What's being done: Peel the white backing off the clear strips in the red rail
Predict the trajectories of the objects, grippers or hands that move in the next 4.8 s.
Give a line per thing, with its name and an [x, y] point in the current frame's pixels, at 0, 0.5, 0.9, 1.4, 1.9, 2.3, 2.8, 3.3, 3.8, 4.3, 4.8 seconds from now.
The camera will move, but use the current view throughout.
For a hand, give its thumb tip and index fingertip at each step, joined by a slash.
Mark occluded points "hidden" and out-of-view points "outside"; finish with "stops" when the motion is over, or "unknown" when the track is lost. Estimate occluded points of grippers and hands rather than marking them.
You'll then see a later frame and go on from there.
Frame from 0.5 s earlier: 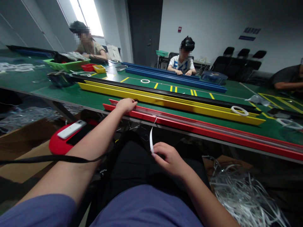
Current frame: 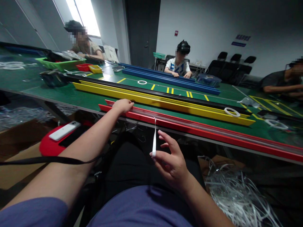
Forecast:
white backing strip: [154, 142] [152, 146] [150, 150] [149, 155] [149, 157] [149, 162] [159, 164] [150, 168] [146, 156] [159, 149] [172, 136]
left hand: [134, 103]/[131, 107] [134, 103]/[131, 107] [134, 104]/[131, 107] [134, 104]/[131, 108] [134, 104]/[131, 107] [134, 103]/[131, 107] [134, 103]/[130, 107] [134, 103]/[131, 106] [143, 117]/[143, 109] [129, 113]/[131, 103] [157, 134]/[161, 136]
right hand: [155, 162]/[150, 157] [152, 172]/[146, 168] [153, 178]/[146, 174] [154, 187]/[146, 183] [156, 198]/[146, 192] [156, 210]/[147, 200] outside/[158, 220] outside/[151, 223] outside/[146, 215] [165, 206]/[154, 199] [188, 142]/[184, 144]

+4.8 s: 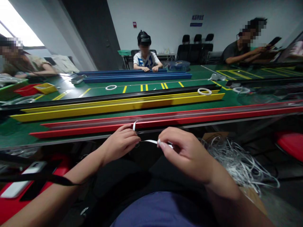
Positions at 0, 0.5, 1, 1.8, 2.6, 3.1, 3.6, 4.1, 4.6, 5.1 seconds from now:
long red channel rail: [163, 120] [163, 120] [163, 120] [160, 120] [154, 120] [140, 124] [136, 125] [136, 124] [130, 124] [122, 126]
white backing strip: [149, 141] [148, 139] [150, 134] [153, 131] [152, 131] [146, 132] [143, 132] [154, 134] [165, 133] [172, 133]
left hand: [136, 143]/[141, 142] [142, 142]/[149, 137] [137, 125]/[138, 112] [128, 124]/[124, 118] [118, 126]/[116, 118] [91, 129]/[90, 123] [118, 124]/[119, 119] [130, 117]/[130, 119] [112, 117]/[112, 119] [98, 119]/[101, 120]
right hand: [159, 148]/[157, 149] [147, 128]/[143, 141] [148, 123]/[149, 134] [152, 121]/[155, 133] [151, 123]/[154, 136] [146, 127]/[149, 140] [143, 129]/[146, 143] [154, 133]/[156, 147] [167, 133]/[167, 148] [179, 134]/[176, 150]

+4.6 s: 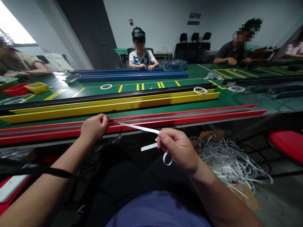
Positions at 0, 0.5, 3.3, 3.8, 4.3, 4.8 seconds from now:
long red channel rail: [125, 124] [118, 126] [119, 125] [118, 126] [122, 125] [117, 126]
white backing strip: [157, 134] [164, 133] [201, 138] [172, 125] [165, 120] [165, 121]
left hand: [106, 118]/[107, 119] [92, 120]/[96, 121] [93, 119]/[96, 120] [92, 120]/[96, 120] [92, 119]/[98, 120] [94, 121]/[99, 121]
right hand: [159, 134]/[160, 149] [171, 135]/[168, 151] [242, 146]/[240, 146] [171, 128]/[170, 122] [162, 120]/[163, 119] [163, 121]/[164, 119]

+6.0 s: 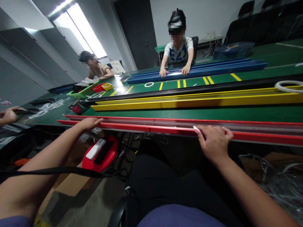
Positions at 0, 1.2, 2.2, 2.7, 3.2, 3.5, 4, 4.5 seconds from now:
long red channel rail: [154, 125] [154, 126] [170, 126] stops
white backing strip: [196, 129] [196, 129] [219, 123] [236, 122] [268, 120] [287, 120] outside outside
left hand: [104, 119]/[99, 124] [133, 129]/[132, 129] [197, 135]/[191, 121] [186, 131]/[181, 118] stops
right hand: [197, 131]/[197, 128] [197, 131]/[197, 128] [222, 123]/[220, 125] [246, 122]/[244, 123] [278, 119]/[278, 120] outside outside outside

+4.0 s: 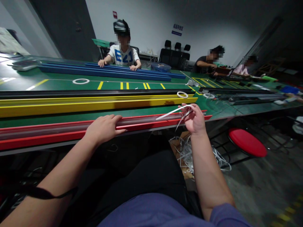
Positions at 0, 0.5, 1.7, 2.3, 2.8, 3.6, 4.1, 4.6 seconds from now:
white backing strip: [185, 107] [195, 104] [201, 125] [193, 123] [205, 116] [198, 121] [203, 123] [206, 132]
right hand: [191, 106]/[191, 106] [202, 103]/[201, 102] [204, 112]/[206, 114] [192, 123]/[195, 128] [212, 113]/[208, 118] [196, 121]/[196, 127] [194, 127]/[197, 130] [191, 138]/[194, 140]

